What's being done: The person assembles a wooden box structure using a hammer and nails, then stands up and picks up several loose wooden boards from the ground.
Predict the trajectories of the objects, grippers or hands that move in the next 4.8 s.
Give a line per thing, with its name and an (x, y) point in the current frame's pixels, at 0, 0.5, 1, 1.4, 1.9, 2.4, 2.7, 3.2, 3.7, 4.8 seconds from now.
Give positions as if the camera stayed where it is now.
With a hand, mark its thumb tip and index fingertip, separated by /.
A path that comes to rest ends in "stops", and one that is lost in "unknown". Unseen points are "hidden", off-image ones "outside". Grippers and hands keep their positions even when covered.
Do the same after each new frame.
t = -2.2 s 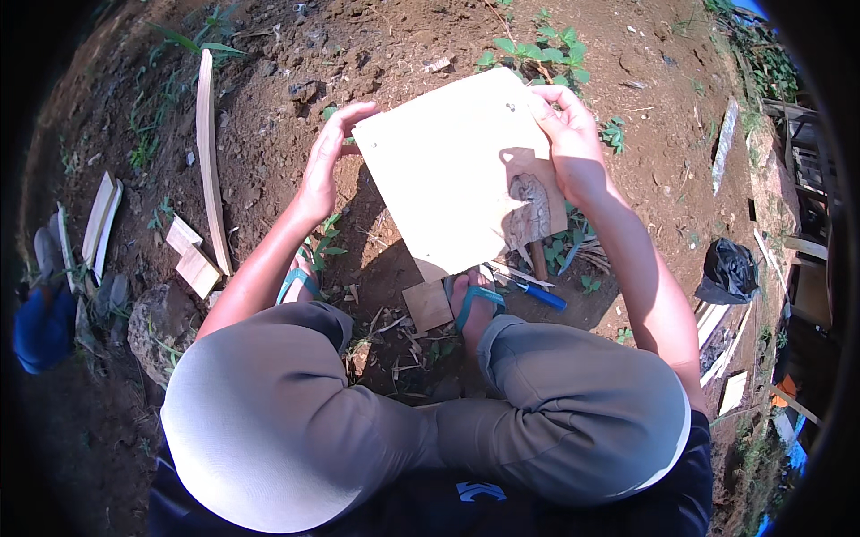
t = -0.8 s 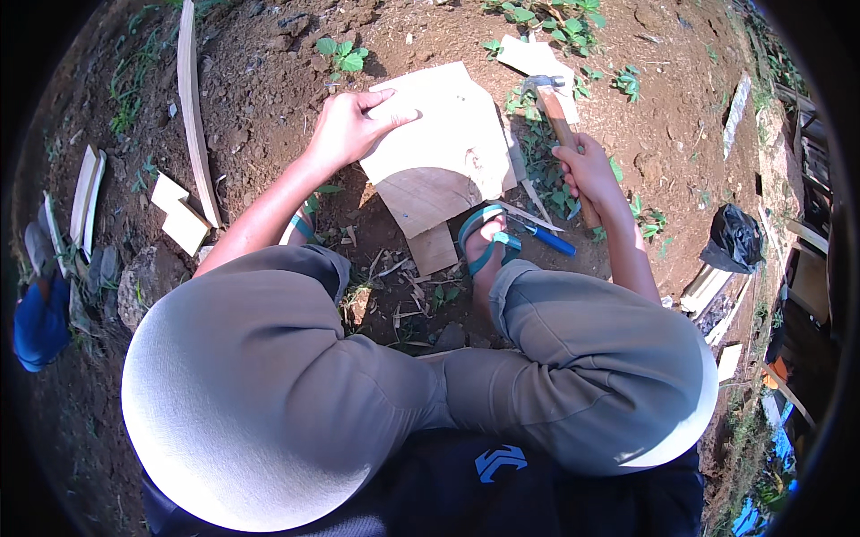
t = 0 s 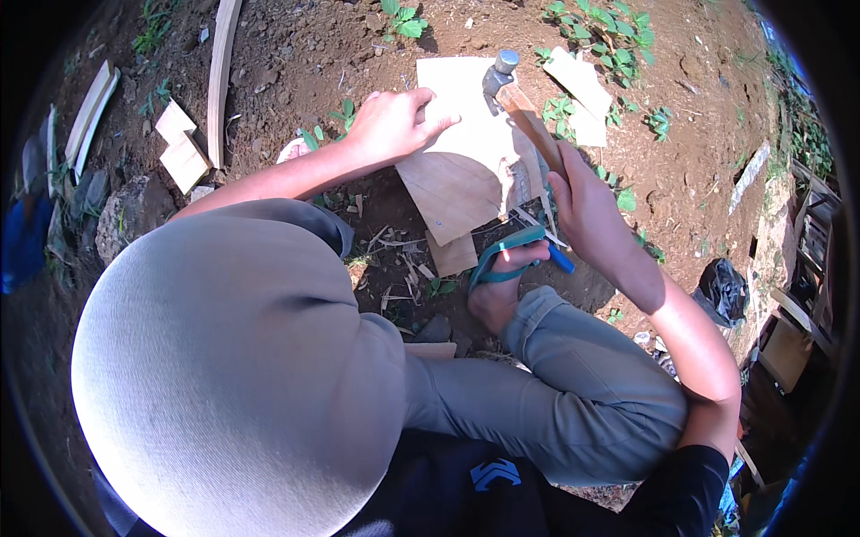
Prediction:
wooden panel with attached wood block: (464, 161) (463, 166) (464, 173) (461, 174) (464, 173) (458, 176) (457, 175) (466, 177) stops
claw hammer with wooden handle: (536, 134) (577, 199) (553, 235) (568, 210) (632, 252) (618, 254) (621, 262) (582, 231) (522, 183) (514, 195)
left hand: (455, 121)/(426, 106) (458, 128)/(433, 99) (463, 139)/(446, 121) (468, 147)/(447, 127) (466, 142)/(446, 123) (461, 139)/(445, 110) (459, 137)/(438, 108) (470, 149)/(450, 126) (475, 158)/(459, 128) (460, 175)/(451, 120)
right hand: (557, 175)/(562, 148) (566, 204)/(544, 196) (563, 239)/(562, 225) (530, 268)/(556, 264) (584, 240)/(580, 230) (582, 230)/(577, 217) (579, 220)/(571, 209) (560, 263)/(560, 229) (574, 216)/(582, 265) (571, 186)/(603, 233)

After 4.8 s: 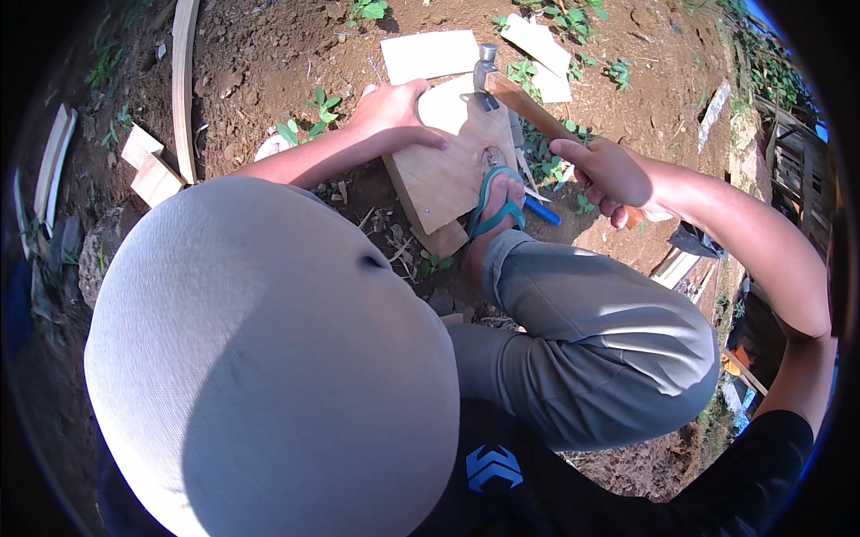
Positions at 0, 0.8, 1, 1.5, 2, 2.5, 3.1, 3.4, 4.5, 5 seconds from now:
wooden panel with attached wood block: (449, 150) (448, 149) (449, 147) (450, 147) (459, 118) (428, 115) (454, 146) (454, 198) (449, 117) (451, 144)
claw hammer with wooden handle: (546, 124) (536, 143) (533, 152) (534, 106) (598, 82) (556, 87) (532, 92) (544, 98) (533, 86) (524, 114)
left hand: (442, 145)/(425, 94) (444, 148)/(425, 102) (449, 149)/(426, 100) (442, 143)/(409, 104) (445, 117)/(419, 95) (412, 69)/(383, 69) (433, 144)/(415, 131) (454, 220)/(429, 191) (388, 122)/(375, 100) (401, 127)/(392, 141)
right hand: (555, 138)/(593, 178) (554, 189)/(558, 193) (543, 187)/(544, 182) (545, 143)/(555, 130) (568, 112)/(571, 129) (557, 129)/(565, 122) (519, 142)/(523, 126) (528, 173)/(524, 153) (518, 118)/(516, 116) (513, 133)/(511, 139)

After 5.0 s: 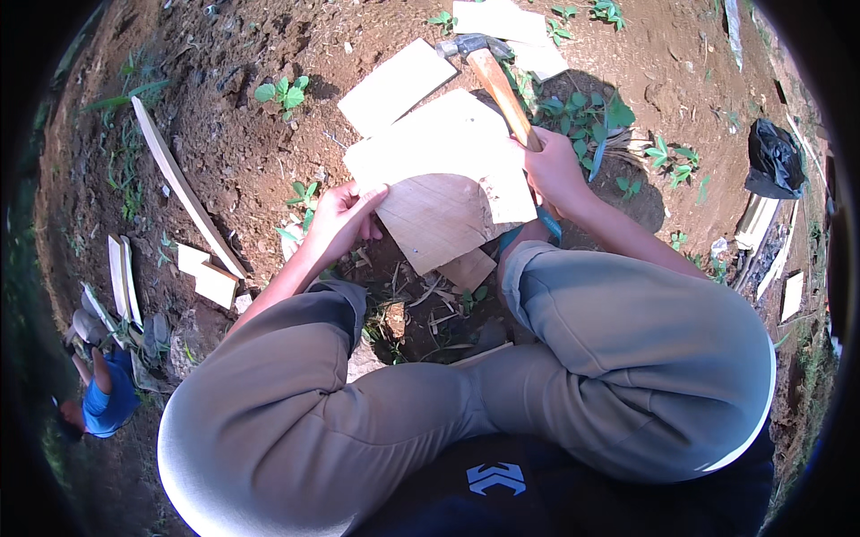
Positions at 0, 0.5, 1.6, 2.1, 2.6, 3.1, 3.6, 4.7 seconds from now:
wooden panel with attached wood block: (443, 181) (463, 185) (463, 169) (471, 170) (476, 175) (482, 176) (475, 183) (482, 184)
claw hammer with wooden handle: (512, 113) (534, 124) (567, 150) (589, 133) (545, 151) (575, 134) (576, 140) (567, 162)
left hand: (382, 187)/(386, 199) (402, 181)/(407, 209) (415, 142)/(408, 124) (413, 150)/(405, 125) (407, 157)/(404, 143) (415, 166)/(409, 140) (410, 156)/(409, 133) (416, 165)/(416, 138)
right hand: (508, 141)/(511, 147) (529, 157)/(531, 169) (577, 184)/(579, 166) (587, 170)/(584, 164) (570, 180)/(575, 171) (569, 172)/(577, 166) (580, 181)/(587, 174) (575, 190)/(582, 180)

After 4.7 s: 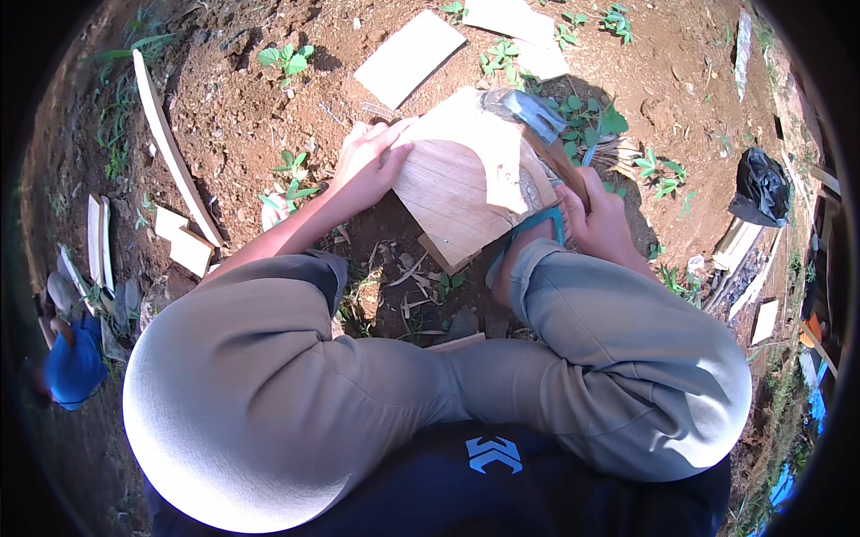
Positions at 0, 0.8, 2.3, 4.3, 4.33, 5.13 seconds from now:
wooden panel with attached wood block: (470, 175) (472, 168) (467, 172) (454, 180) (453, 182) (440, 165)
claw hammer with wooden handle: (556, 161) (584, 119) (580, 126) (511, 93) (509, 91) (515, 51)
left hand: (408, 149)/(410, 123) (405, 134)/(402, 117) (407, 136)/(405, 120) (420, 175)/(401, 153) (418, 176)/(400, 154) (406, 174)/(390, 152)
right hand: (561, 189)/(569, 180) (577, 166)/(585, 160) (565, 174)/(574, 167) (498, 150)/(513, 126) (494, 149)/(508, 124) (489, 112)/(504, 84)

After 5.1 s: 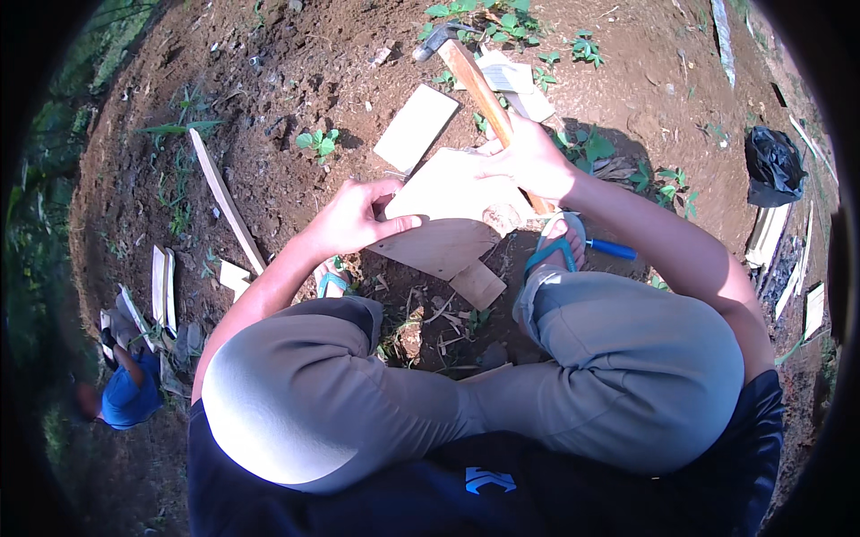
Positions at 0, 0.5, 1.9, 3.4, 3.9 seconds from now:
wooden panel with attached wood block: (443, 215) (431, 128) (438, 169) (436, 165) (438, 162)
claw hammer with wooden handle: (488, 107) (504, 49) (536, 148) (545, 188) (546, 189)
left hand: (415, 224)/(403, 209) (393, 179)/(395, 151) (396, 152)/(362, 134) (391, 146)/(345, 117) (391, 147)/(351, 127)
right hand: (476, 165)/(487, 138) (493, 128)/(503, 90) (512, 177)/(526, 162) (564, 216)/(572, 209) (561, 213)/(569, 207)

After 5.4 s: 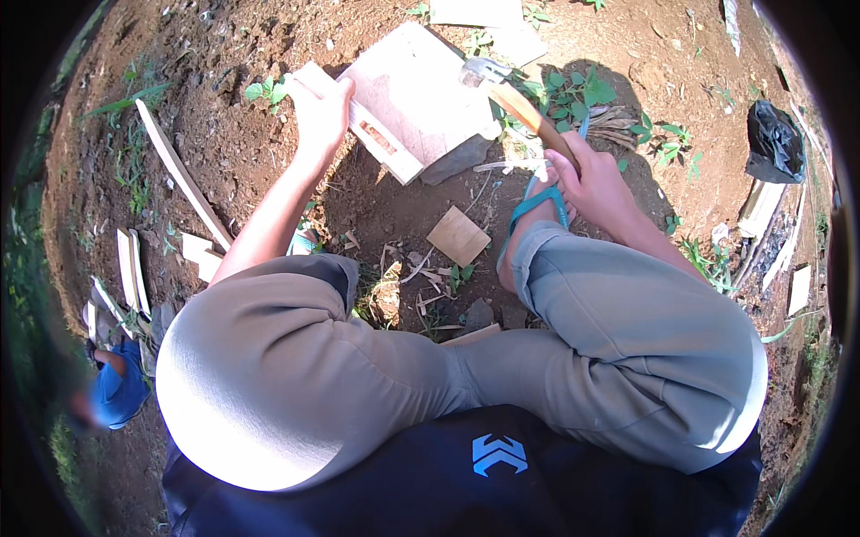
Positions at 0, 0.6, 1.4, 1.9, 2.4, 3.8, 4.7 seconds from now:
claw hammer with wooden handle: (533, 121) (553, 103) (523, 103) (520, 123) (522, 114) (492, 53) (517, 67)
left hand: (346, 81)/(312, 75) (337, 97)/(293, 88) (337, 95)/(293, 89) (340, 92)/(294, 85) (351, 96)/(299, 88) (344, 102)/(293, 74) (348, 101)/(297, 68)
right hand: (554, 155)/(564, 147) (557, 145)/(567, 143) (552, 140)/(562, 137) (548, 146)/(556, 142) (551, 141)/(560, 138) (472, 100)/(503, 81) (486, 99)/(504, 86)

